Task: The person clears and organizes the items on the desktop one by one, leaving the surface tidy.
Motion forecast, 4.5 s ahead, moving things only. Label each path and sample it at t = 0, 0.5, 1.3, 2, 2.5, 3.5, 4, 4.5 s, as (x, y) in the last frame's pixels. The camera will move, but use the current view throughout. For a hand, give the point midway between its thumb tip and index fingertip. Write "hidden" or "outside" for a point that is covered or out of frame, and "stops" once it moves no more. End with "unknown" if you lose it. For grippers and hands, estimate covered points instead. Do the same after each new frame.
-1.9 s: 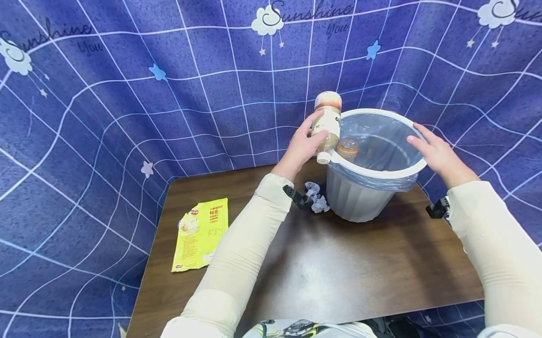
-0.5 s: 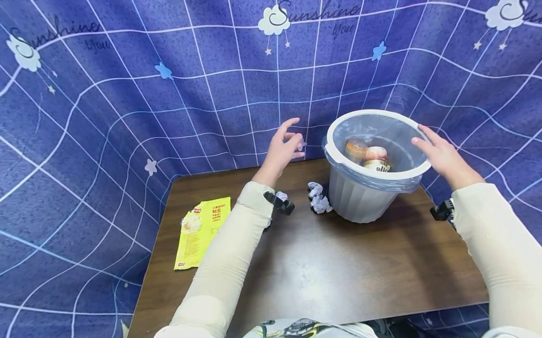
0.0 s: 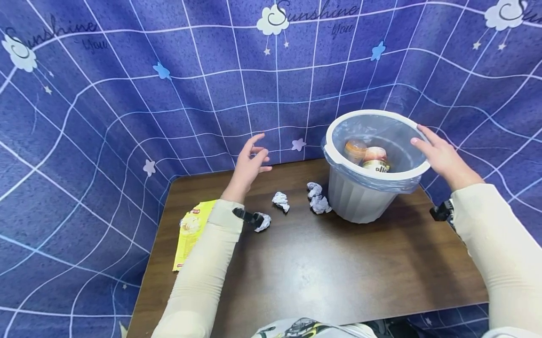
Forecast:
yellow snack bag: (193, 232) (193, 232) (193, 232) (203, 230) (205, 223) (219, 183) (239, 162) (269, 139)
left hand: (259, 142) (221, 169) (172, 218) (180, 240) (184, 231) (193, 193) (210, 171) (236, 148)

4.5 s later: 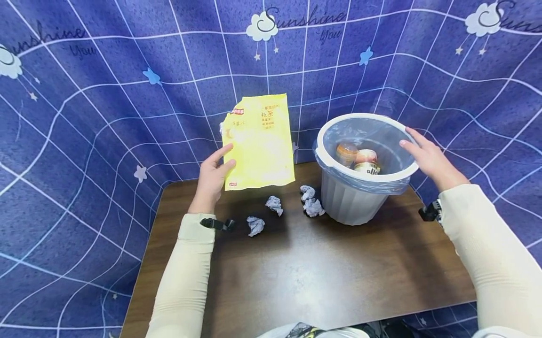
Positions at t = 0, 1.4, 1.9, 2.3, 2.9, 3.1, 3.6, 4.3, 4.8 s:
yellow snack bag: (259, 143) (333, 113) (349, 125) (356, 127) (359, 139) stops
left hand: (228, 153) (305, 122) (329, 131) (344, 131) (329, 124) (313, 124) (272, 150) (252, 198) (254, 216)

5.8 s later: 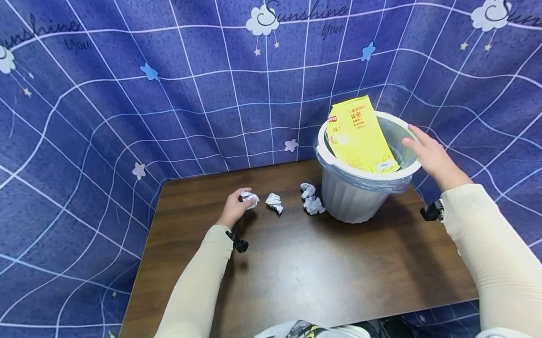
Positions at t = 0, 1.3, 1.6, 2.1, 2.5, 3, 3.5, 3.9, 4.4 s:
crumpled white paper ball: (250, 199) (282, 156) (290, 147) (314, 133) (331, 127) hidden hidden hidden hidden
left hand: (247, 195) (276, 149) (285, 140) (311, 127) (328, 121) (324, 112) (299, 124) (283, 150) (274, 176)

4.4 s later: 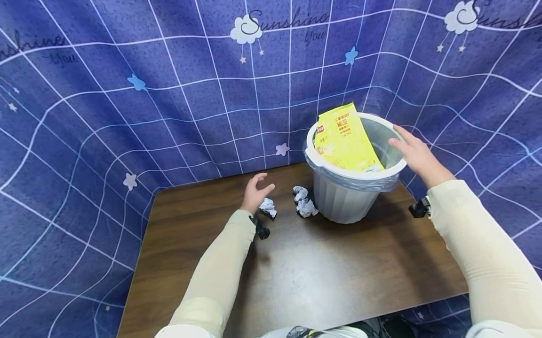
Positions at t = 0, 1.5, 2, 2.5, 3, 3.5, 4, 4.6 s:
crumpled white paper ball: (268, 207) (268, 199) (270, 182) (272, 166) (278, 147) (292, 134) (310, 135) hidden
left hand: (265, 180) (268, 200) (267, 179) (271, 164) (277, 144) (291, 129) (306, 126) (298, 127)

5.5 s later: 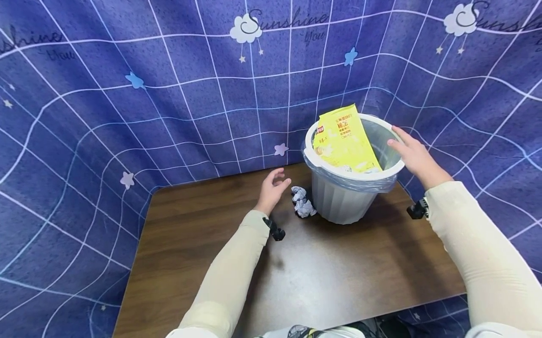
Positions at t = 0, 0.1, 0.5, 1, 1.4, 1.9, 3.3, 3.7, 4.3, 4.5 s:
crumpled white paper ball: (305, 207) (305, 207) (305, 207) (305, 210) (302, 207) (291, 188) (294, 132) (312, 129) hidden hidden
left hand: (282, 175) (282, 181) (289, 201) (299, 208) (296, 205) (284, 187) (288, 131) (305, 127) (286, 140) (286, 160)

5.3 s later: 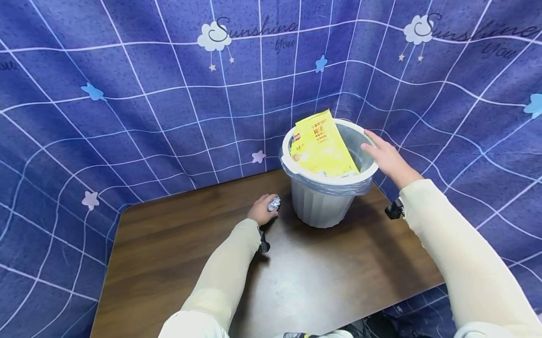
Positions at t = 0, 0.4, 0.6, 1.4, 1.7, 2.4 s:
crumpled white paper ball: (274, 204) (271, 206) (270, 201) (260, 168) (258, 155) (274, 134)
left hand: (272, 204) (270, 206) (269, 200) (261, 163) (257, 151) (275, 132)

